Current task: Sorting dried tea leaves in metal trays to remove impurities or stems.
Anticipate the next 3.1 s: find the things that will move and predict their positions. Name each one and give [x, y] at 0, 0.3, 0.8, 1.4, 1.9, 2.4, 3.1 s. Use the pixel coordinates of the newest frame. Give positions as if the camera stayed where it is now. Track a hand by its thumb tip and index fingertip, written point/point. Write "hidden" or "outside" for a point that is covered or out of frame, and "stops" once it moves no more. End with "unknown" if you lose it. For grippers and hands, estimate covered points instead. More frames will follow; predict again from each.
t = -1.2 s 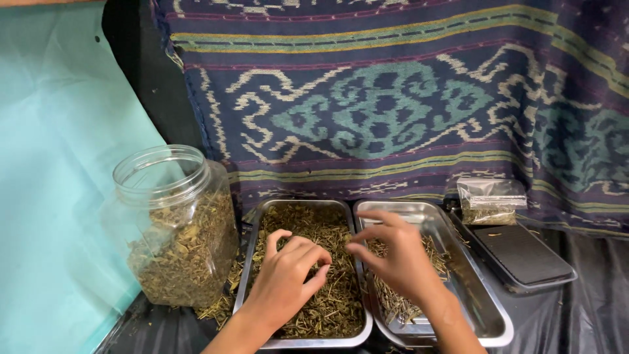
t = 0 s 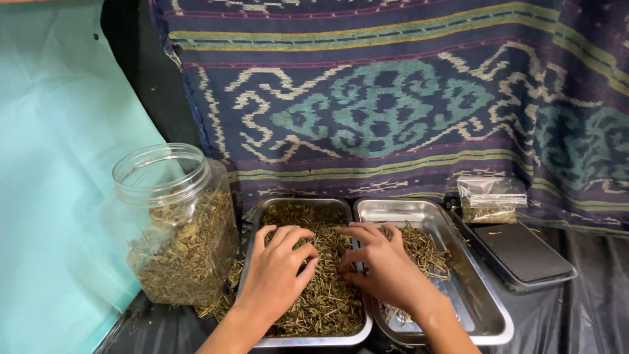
small dried tea stem: hidden hidden hidden [331, 258] [374, 228] hidden hidden
right hand: [347, 281]/[343, 276] [349, 264]/[345, 257] [349, 260]/[352, 253] [336, 259]/[336, 259] [373, 232]/[376, 230] [337, 266]/[336, 262] [340, 262]/[337, 262]

